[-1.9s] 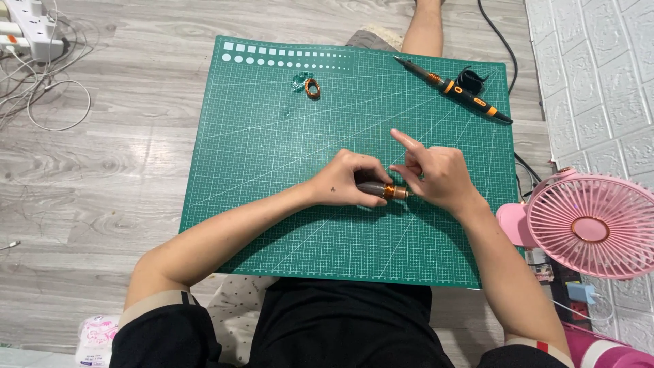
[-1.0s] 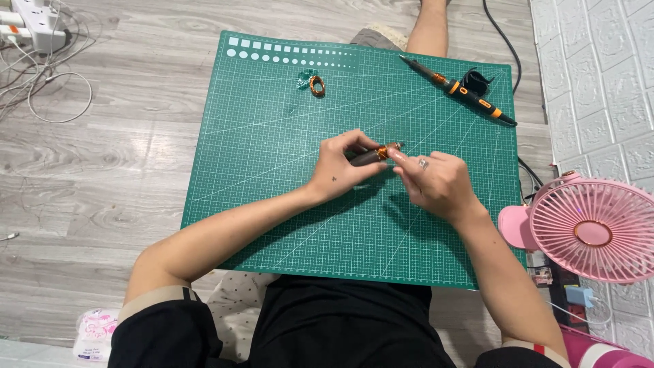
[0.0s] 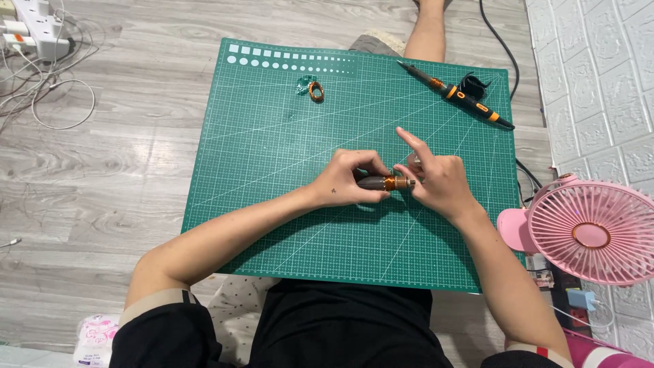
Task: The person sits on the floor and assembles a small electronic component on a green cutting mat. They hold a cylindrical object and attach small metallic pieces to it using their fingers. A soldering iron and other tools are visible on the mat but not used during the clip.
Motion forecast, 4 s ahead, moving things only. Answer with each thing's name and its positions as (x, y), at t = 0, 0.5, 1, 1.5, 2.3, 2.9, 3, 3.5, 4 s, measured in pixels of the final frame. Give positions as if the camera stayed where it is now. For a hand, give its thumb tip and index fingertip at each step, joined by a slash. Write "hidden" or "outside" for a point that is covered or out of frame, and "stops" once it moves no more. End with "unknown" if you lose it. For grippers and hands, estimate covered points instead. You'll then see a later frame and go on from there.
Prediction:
dark cylindrical tool with copper-orange tip: (383, 183) (384, 190) (379, 186) (369, 151) (366, 146) (369, 148) (374, 146) (370, 150) (370, 151)
left hand: (387, 194)/(387, 175) (385, 204)/(392, 170) (390, 198)/(389, 179) (379, 160)/(370, 146) (377, 157)/(364, 142) (378, 159)/(369, 145) stops
right hand: (399, 164)/(399, 127) (401, 169)/(402, 140) (397, 174)/(394, 163) (404, 162)/(411, 124) (392, 175)/(396, 127) (411, 313)/(375, 334) (398, 351)/outside outside outside

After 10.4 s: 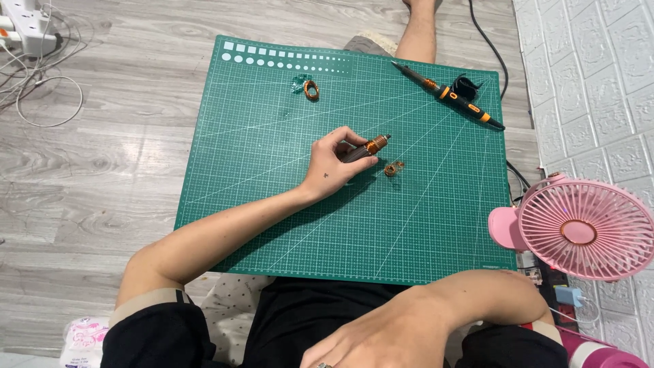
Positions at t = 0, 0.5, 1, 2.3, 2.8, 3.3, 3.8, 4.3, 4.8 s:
left hand: (374, 160)/(365, 144) (373, 160)/(365, 143) (376, 162)/(369, 147) (375, 163)/(368, 148) (376, 160)/(368, 144) (373, 153)/(364, 138) (374, 157)/(366, 142) (373, 155)/(364, 140) (373, 143)/(374, 133)
right hand: outside (356, 362)/(375, 366) (359, 321)/(366, 341) (322, 363)/(300, 351) (392, 168)/(424, 121) (397, 157)/(404, 129) (385, 161)/(393, 140) (391, 160)/(398, 127) (390, 160)/(399, 125)

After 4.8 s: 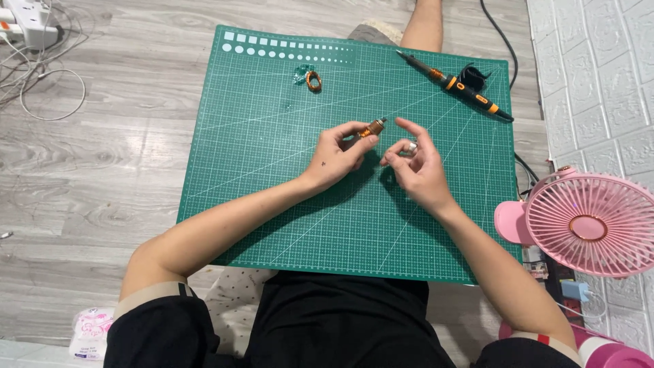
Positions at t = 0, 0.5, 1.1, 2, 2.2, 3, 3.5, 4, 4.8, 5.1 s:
tiny copper-orange piece: hidden (394, 144) (393, 146) (382, 154) (380, 159) (378, 162) hidden hidden (394, 145) (398, 144)
left hand: (374, 138)/(375, 127) (371, 136)/(376, 126) (377, 144)/(378, 130) (382, 150)/(383, 132) (380, 149)/(381, 136) (377, 145)/(378, 129) (382, 153)/(382, 133) stops
right hand: (391, 155)/(401, 119) (402, 147)/(401, 132) (400, 148)/(404, 141) (388, 151)/(394, 141) (385, 157)/(391, 139) (384, 163)/(395, 135) (378, 167)/(392, 136) (386, 159)/(393, 135) (399, 148)/(407, 125) (402, 146)/(405, 125)

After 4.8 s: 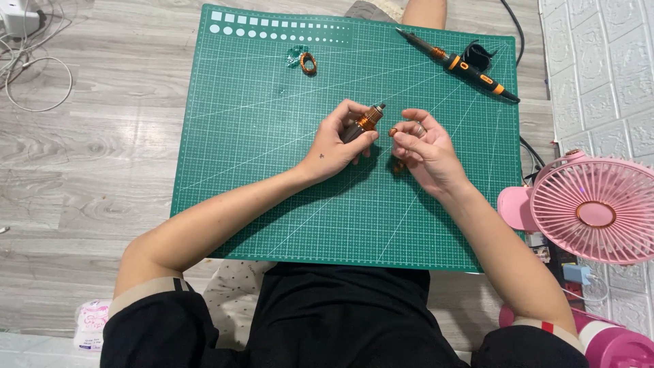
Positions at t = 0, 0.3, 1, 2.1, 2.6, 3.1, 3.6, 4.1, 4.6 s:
dark cylindrical tool with copper-orange tip: (364, 123) (367, 126) (362, 123) (351, 110) (355, 114) (352, 111) (345, 105) (335, 93) (338, 95)
small amber metallic component: (399, 168) (399, 168) (399, 168) hidden hidden (449, 178) (463, 176) (478, 173) hidden
left hand: (373, 134)/(372, 114) (376, 139)/(375, 117) (372, 133)/(370, 112) (361, 120)/(358, 103) (365, 123)/(361, 105) (362, 119)/(358, 103) (354, 114)/(349, 100) (344, 99)/(336, 91) (348, 104)/(339, 94)
right hand: (397, 135)/(405, 111) (400, 133)/(404, 110) (395, 140)/(391, 133) (404, 151)/(401, 149) (430, 127)/(425, 122) (423, 141)/(420, 138) (428, 147)/(419, 134) (448, 127)/(450, 126) (444, 122)/(441, 110)

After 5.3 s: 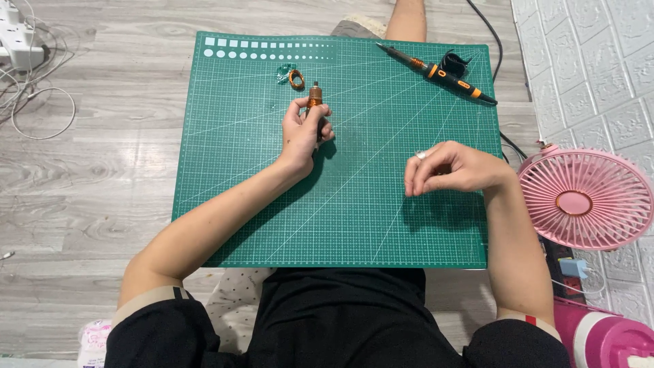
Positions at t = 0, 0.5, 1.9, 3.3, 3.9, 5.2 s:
dark cylindrical tool with copper-orange tip: (315, 102) (320, 105) (254, 53) (264, 62) stops
small amber metallic component: hidden hidden (450, 148) (435, 151) (427, 168) hidden
left hand: (326, 106)/(318, 100) (330, 108)/(322, 101) (266, 60)/(256, 52) (275, 69)/(268, 59) stops
right hand: (416, 188)/(414, 195) (455, 104)/(449, 99) (446, 108)/(445, 106) (450, 105)/(450, 100) (445, 132)/(446, 129) (369, 223)/(364, 219)

